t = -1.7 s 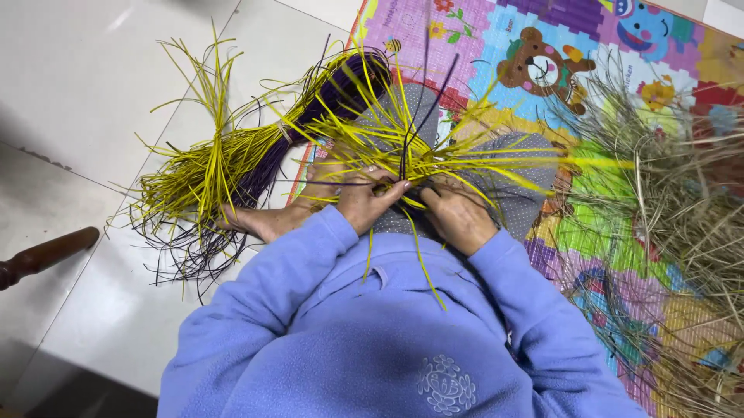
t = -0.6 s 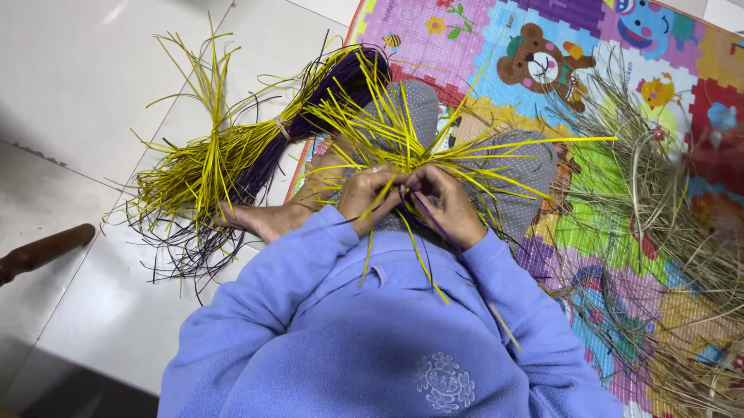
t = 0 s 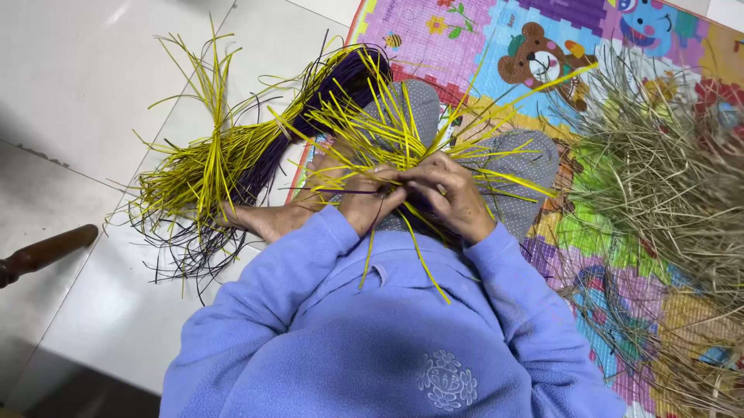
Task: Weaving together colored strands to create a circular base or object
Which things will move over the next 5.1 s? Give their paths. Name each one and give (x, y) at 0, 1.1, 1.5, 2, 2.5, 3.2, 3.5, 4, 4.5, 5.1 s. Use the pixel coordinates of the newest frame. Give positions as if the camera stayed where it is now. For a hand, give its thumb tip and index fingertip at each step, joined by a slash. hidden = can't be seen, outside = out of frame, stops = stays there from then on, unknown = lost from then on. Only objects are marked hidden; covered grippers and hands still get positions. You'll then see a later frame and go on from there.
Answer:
yellow and purple woven piece with radiating strands: (407, 172) (402, 179) (394, 179) (383, 180) (386, 176) (399, 171) (401, 168) (393, 170) (386, 170) (384, 172)
left hand: (404, 191)/(405, 179) (389, 193)/(382, 186) (372, 191)/(368, 188) (365, 189)/(363, 182) (365, 189)/(363, 197) (388, 191)/(389, 189) (389, 196)/(396, 191) (380, 191)/(380, 188) (363, 189)/(363, 182) (371, 189)/(374, 185)
right hand: (412, 182)/(401, 175) (386, 228)/(366, 217) (371, 234)/(349, 218) (368, 238)/(354, 223) (368, 235)/(359, 229) (407, 187)/(411, 183) (404, 183)/(411, 186) (413, 181)/(416, 180) (406, 185)/(413, 172) (404, 186)/(404, 180)

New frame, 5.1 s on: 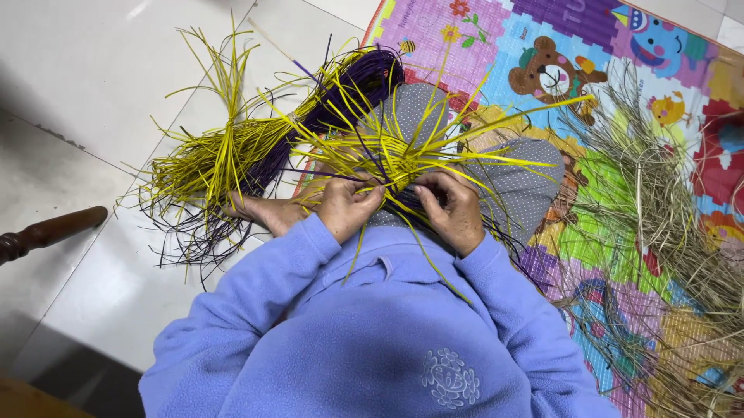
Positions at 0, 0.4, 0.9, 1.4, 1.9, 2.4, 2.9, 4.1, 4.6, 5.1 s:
right hand: (417, 189)/(418, 184) (399, 188)/(394, 184) (394, 214)/(393, 210) (412, 202)/(415, 198) (409, 207)/(409, 205) (405, 197)/(397, 195) (418, 187)/(407, 181) (404, 190)/(410, 187) (404, 182)/(401, 180) (400, 187)/(397, 184)

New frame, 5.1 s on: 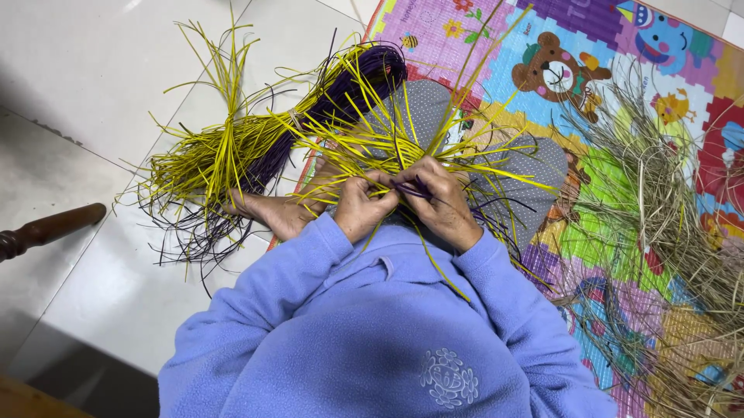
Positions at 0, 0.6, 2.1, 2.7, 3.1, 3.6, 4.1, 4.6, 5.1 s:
right hand: (400, 185)/(397, 182) (402, 209)/(408, 210) (414, 184)/(412, 185) (411, 189)/(402, 179) (408, 221)/(409, 217) (415, 202)/(418, 202) (409, 214)/(410, 214) (417, 185)/(413, 194) (419, 193)/(418, 185)

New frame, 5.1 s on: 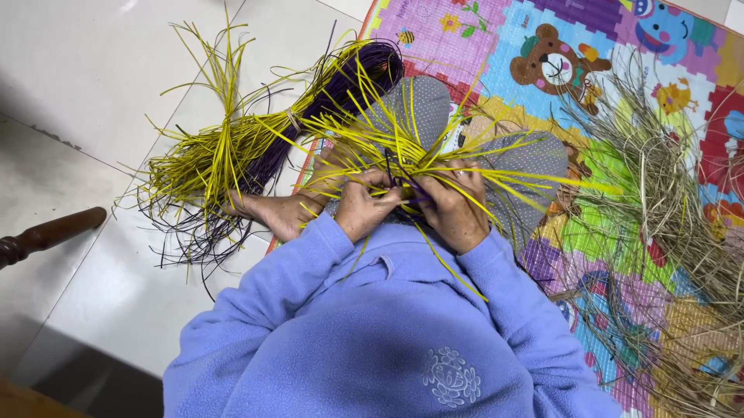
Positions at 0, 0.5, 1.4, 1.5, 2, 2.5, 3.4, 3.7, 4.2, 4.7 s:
left hand: (396, 192)/(392, 194) (398, 193)/(395, 194) (405, 191)/(400, 186) (406, 191)/(401, 187) (405, 182)/(399, 176) (401, 186)/(401, 177) (406, 180)/(402, 177) (403, 185)/(394, 197) (393, 190)/(391, 185) (395, 184)/(387, 182)
right hand: (417, 190)/(416, 182) (406, 205)/(417, 206) (411, 188)/(414, 178) (414, 182)/(416, 173) (414, 178)/(410, 171) (409, 180)/(405, 167) (414, 204)/(409, 229) (354, 246)/(379, 256) (627, 206)/(570, 169) (404, 193)/(397, 176)

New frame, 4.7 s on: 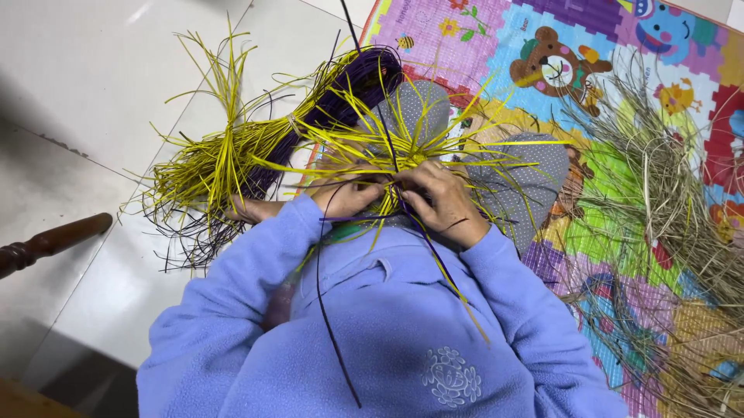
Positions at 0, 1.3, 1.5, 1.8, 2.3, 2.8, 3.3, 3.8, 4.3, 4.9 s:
yellow and purple woven piece with radiating strands: (403, 175) (401, 175) (400, 174) (403, 173) (408, 172) (411, 174) (413, 174) stops
left hand: (395, 185)/(387, 183) (387, 184)/(388, 182) (377, 179)/(385, 178) (377, 187)/(384, 176) (390, 183)/(390, 183) (396, 191)/(396, 186) (403, 198)/(404, 192) (399, 193)/(403, 189) stops
right hand: (404, 193)/(397, 177) (409, 193)/(405, 168) (407, 194)/(401, 170) (408, 196)/(400, 173) (410, 197)/(402, 174) (416, 206)/(417, 211) (412, 193)/(409, 183) (412, 199)/(410, 195) (418, 205)/(422, 201) (421, 211)/(416, 207)

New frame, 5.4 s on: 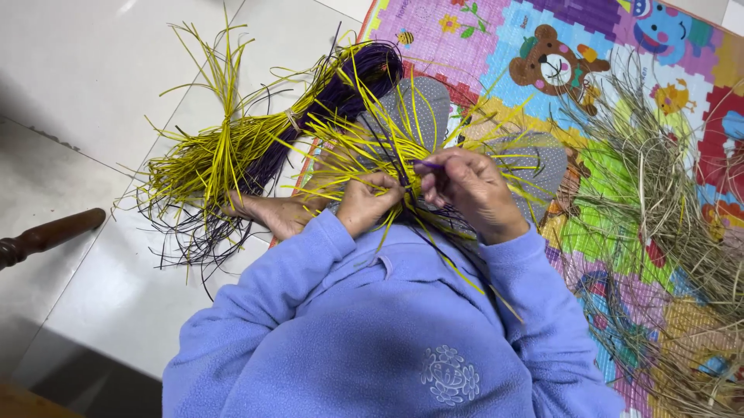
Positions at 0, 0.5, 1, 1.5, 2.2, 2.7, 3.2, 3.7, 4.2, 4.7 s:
right hand: (451, 159)/(427, 162) (407, 184)/(401, 172) (405, 203)/(410, 202) (418, 203)/(417, 201) (408, 211)/(414, 204) (413, 181)/(410, 181) (413, 186)/(406, 174) (412, 191)/(412, 187) (405, 216)/(407, 212) (414, 206)/(413, 210)

